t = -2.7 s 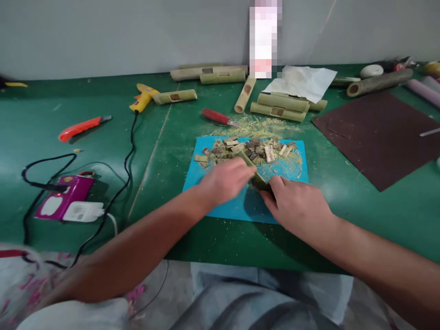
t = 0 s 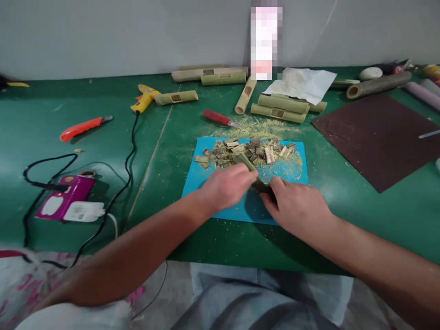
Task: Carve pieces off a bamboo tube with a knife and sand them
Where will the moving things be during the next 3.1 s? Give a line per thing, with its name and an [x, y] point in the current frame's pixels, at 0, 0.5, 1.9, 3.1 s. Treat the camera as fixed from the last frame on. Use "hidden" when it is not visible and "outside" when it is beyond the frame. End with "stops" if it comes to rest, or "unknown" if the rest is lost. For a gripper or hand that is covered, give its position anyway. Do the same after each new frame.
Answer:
small piece of sandpaper: [254, 173] [246, 165] [244, 163] [233, 155]

